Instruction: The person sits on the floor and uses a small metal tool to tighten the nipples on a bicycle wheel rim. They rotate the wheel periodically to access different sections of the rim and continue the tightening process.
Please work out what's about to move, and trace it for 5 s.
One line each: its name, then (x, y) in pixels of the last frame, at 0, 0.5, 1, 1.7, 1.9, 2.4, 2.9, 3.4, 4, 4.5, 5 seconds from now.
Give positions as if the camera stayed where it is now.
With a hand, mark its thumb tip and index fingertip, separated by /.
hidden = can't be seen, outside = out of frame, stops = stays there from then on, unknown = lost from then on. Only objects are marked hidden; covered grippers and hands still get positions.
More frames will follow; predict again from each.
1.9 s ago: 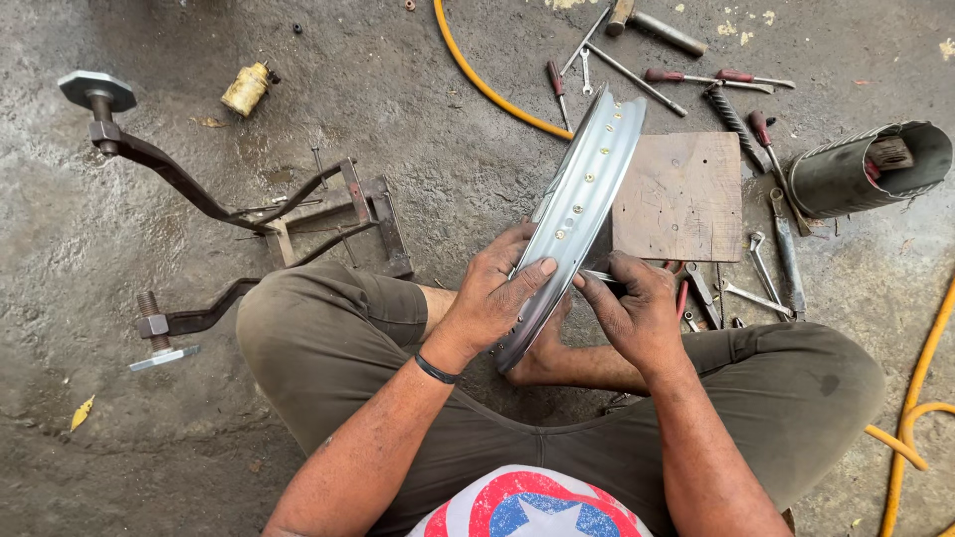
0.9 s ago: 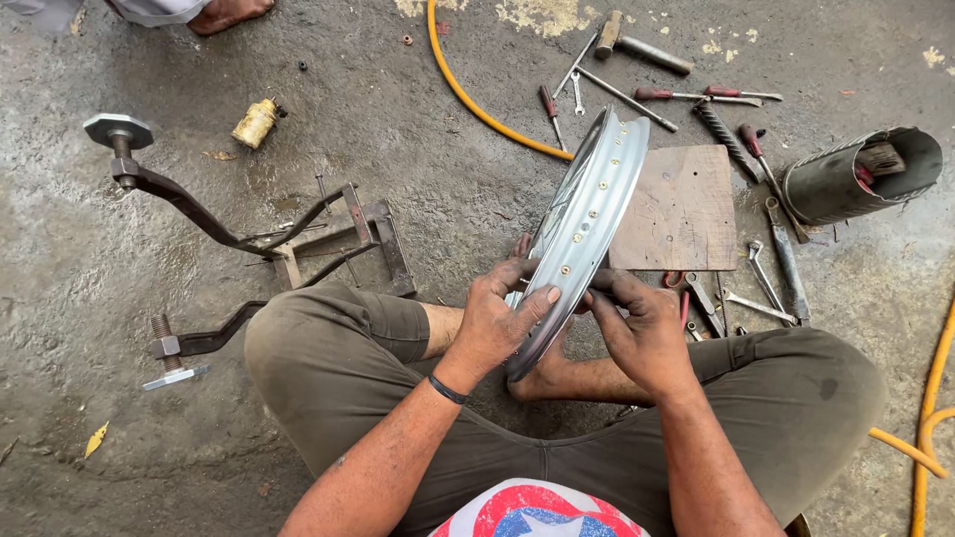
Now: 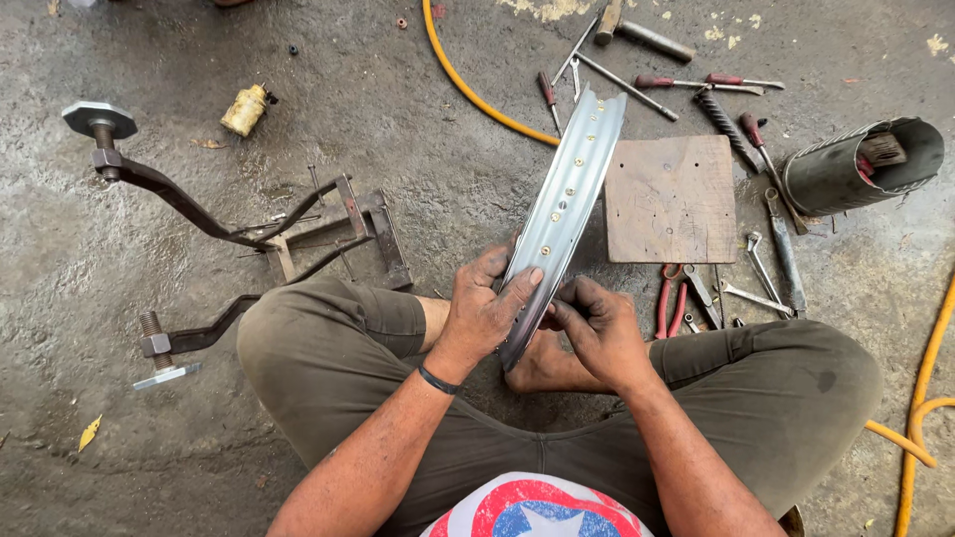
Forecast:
silver spoked wheel rim: (563, 224) (549, 240) (571, 223) (588, 254) (582, 248) (584, 258) (580, 253) stops
small metal spoke wrench: (598, 299) (589, 273) (584, 277) (638, 292) (637, 291) (635, 289) (627, 298) (619, 308) (613, 295) (609, 302) hidden
left hand: (534, 275)/(538, 264) (533, 295)/(529, 276) (545, 270)/(536, 263) (564, 299)/(554, 275) (565, 304)/(558, 276) (568, 313)/(559, 278) (563, 307)/(564, 290) (560, 304)/(562, 288) (557, 303)/(557, 294) (554, 299)/(555, 278) (557, 300)/(561, 279)
right hand: (550, 304)/(547, 304) (574, 283)/(576, 272) (565, 282)/(588, 284) (607, 293)/(609, 286) (586, 303)/(585, 281) (613, 292)/(615, 290) (602, 306)/(605, 294) (599, 315)/(599, 304) (599, 309)/(603, 293) (591, 310)/(600, 298) (580, 306)/(583, 299)

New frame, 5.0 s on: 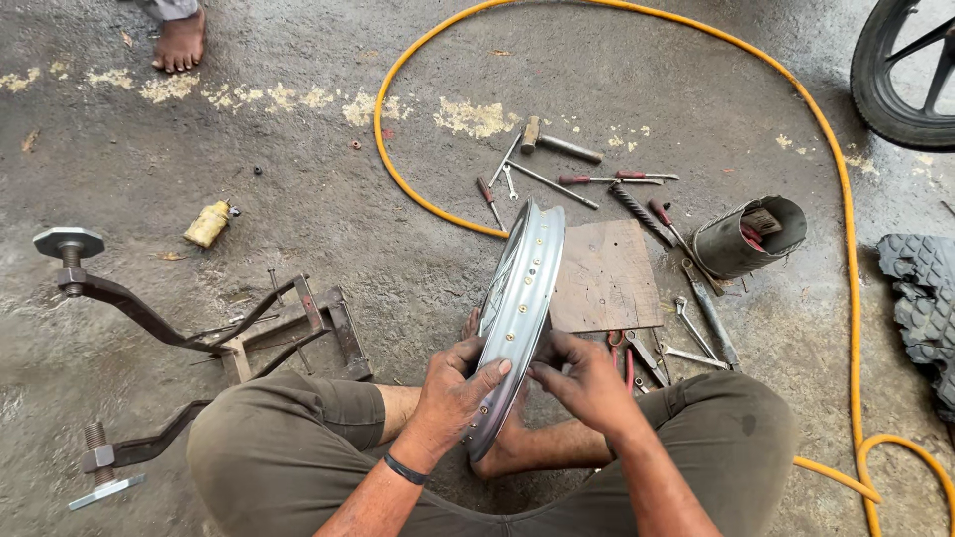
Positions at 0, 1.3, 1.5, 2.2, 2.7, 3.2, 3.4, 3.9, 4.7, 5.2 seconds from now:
small metal spoke wrench: hidden hidden (556, 353) (557, 391) (538, 394) (531, 390) (528, 394) stops
left hand: (505, 365)/(508, 347) (492, 371)/(494, 355) (504, 385)/(500, 367) (508, 393)/(503, 392) (503, 381)/(500, 385) (473, 358)/(485, 343) (473, 369)/(489, 355) (480, 375)/(493, 358) (478, 380)/(493, 358) (484, 375)/(500, 351)
right hand: (529, 371)/(532, 364) (519, 407)/(517, 398) (541, 370)/(545, 351) (548, 398)/(554, 386) (535, 404)/(543, 394) (511, 391)/(525, 402) (504, 402)/(524, 412) (507, 402)/(525, 415) (507, 402)/(532, 423) (509, 407)/(530, 424)

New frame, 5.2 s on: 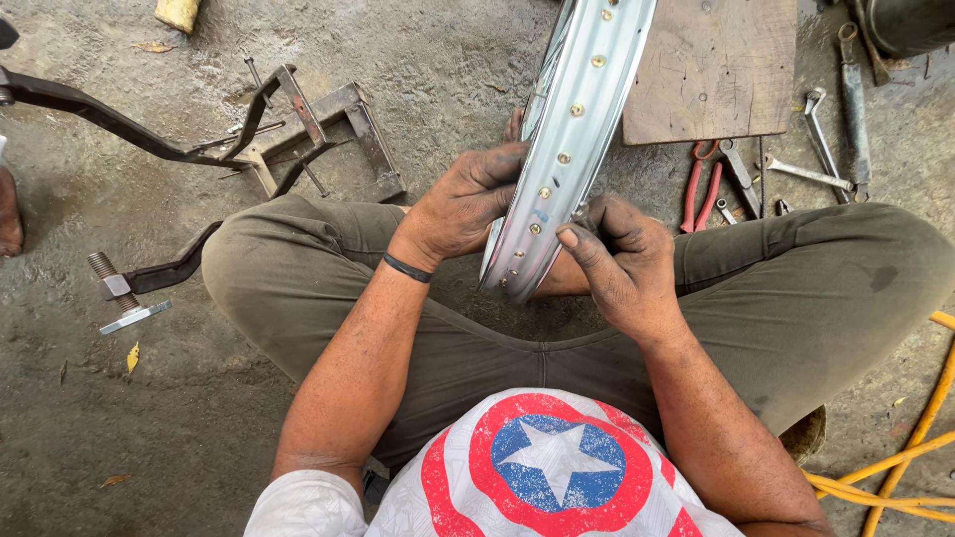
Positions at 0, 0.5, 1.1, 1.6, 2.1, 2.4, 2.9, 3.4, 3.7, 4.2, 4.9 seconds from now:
silver spoked wheel rim: (569, 127) (543, 98) (550, 100) (548, 98) (544, 98) (571, 107) (560, 90) (562, 95) (552, 91) (559, 93) (571, 88)
small metal spoke wrench: (583, 212) (584, 196) hidden hidden hidden hidden (589, 173) (589, 164) (590, 159) (597, 162) (595, 167)
left hand: (534, 191)/(559, 158) (525, 164)/(513, 157) (545, 175)/(546, 152) (528, 156)/(522, 149) (517, 153)/(530, 150) (550, 178)/(553, 166) (533, 161)/(531, 151) (530, 168)/(530, 169) (527, 156)/(532, 139) (537, 163)/(538, 160) (540, 174)/(518, 139)
right hand: (564, 232)/(589, 253) (587, 199)/(589, 201) (622, 76)/(596, 82) (574, 175)/(565, 212) (550, 217)/(543, 250) (621, 83)/(592, 108) (605, 142)/(586, 185) (558, 221)/(557, 244) (608, 108)/(594, 158) (606, 113)/(587, 162) (579, 190)/(575, 193)

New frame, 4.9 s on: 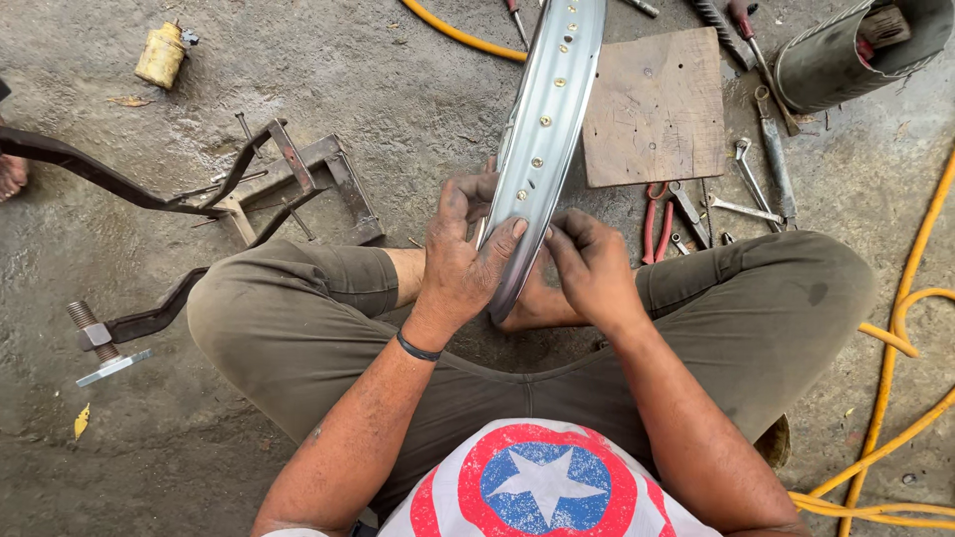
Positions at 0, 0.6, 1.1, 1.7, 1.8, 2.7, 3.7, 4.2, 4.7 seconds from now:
silver spoked wheel rim: (543, 146) (543, 152) (528, 164) (533, 157) (512, 155) (548, 158) (542, 155) (538, 158) (558, 158)
small metal spoke wrench: (565, 211) (564, 215) (570, 243) (573, 216) (549, 222) hidden hidden (575, 224) (571, 211)
left hand: (520, 219)/(498, 189) (530, 184)/(528, 172) (519, 201)/(527, 191) (519, 208)/(534, 177) (505, 194)/(522, 185) (530, 226)/(516, 206) (520, 211)/(508, 216) (511, 234)/(510, 207) (530, 242)/(528, 223)
right hand: (551, 232)/(548, 235) (544, 230)/(543, 206) (566, 248)/(576, 248) (570, 177)/(575, 213) (559, 218)/(563, 251) (563, 226)/(562, 219) (520, 225)/(500, 235) (560, 226)/(565, 217) (562, 253)/(563, 236)

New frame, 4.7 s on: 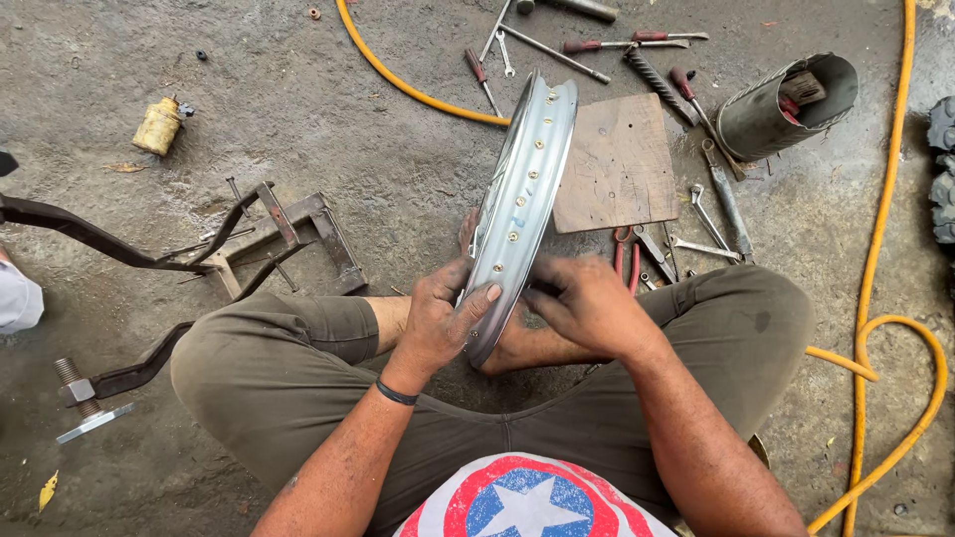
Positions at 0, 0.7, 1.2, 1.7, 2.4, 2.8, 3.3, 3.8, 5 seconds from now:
silver spoked wheel rim: (519, 213) (504, 211) (501, 207) (511, 211) (517, 222) stops
small metal spoke wrench: (535, 259) (530, 243) (524, 254) (530, 253) hidden hidden hidden (599, 228) hidden
left hand: (497, 289)/(496, 272) (499, 217)/(493, 225) (492, 218)/(491, 210) (501, 226)/(504, 227) (525, 246)/(516, 230) (532, 248)/(514, 230) (523, 251)/(520, 250) (524, 251)/(523, 245) (522, 256)/(522, 252)
right hand: (529, 299)/(529, 283) (493, 233)/(498, 218) (491, 242)/(498, 215) (498, 240)/(502, 229) (544, 245)/(541, 238) (554, 250)/(552, 242) (563, 257)/(558, 249) (579, 241)/(578, 230) (528, 290)/(529, 282)

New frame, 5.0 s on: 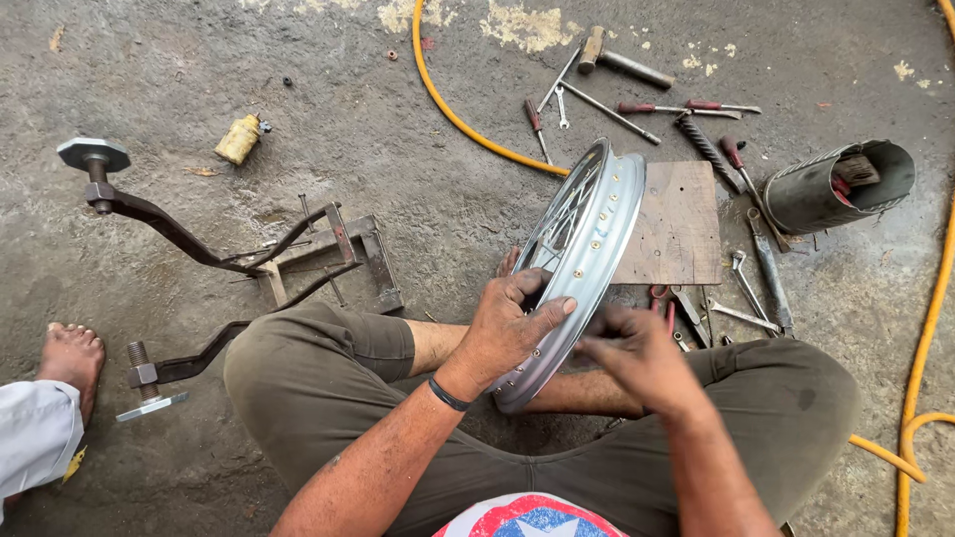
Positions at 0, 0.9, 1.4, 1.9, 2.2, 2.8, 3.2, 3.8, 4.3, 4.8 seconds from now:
silver spoked wheel rim: (571, 268) (572, 268) (576, 269) (582, 268) (582, 265) (572, 269) (555, 256) (558, 259) stops
small metal spoke wrench: hidden (637, 292) (636, 298) (636, 303) (626, 310) (608, 321) (594, 286) (598, 293) stops
left hand: (572, 307)/(571, 302) (574, 308)/(568, 294) (574, 306)/(575, 298) (575, 319)/(568, 298) (572, 309)/(569, 302) (563, 295)/(555, 322) (520, 296)/(536, 279) (519, 289)/(538, 276) (527, 302)/(547, 285) (529, 302)/(548, 286)
right hand: (571, 339)/(572, 331) (614, 293)/(617, 281) (572, 338)/(564, 322) (614, 312)/(624, 296) (591, 330)/(594, 326) (610, 326)/(611, 318) (566, 297)/(578, 301) (566, 301)/(581, 313) (570, 306)/(577, 309) (570, 310)/(574, 309)

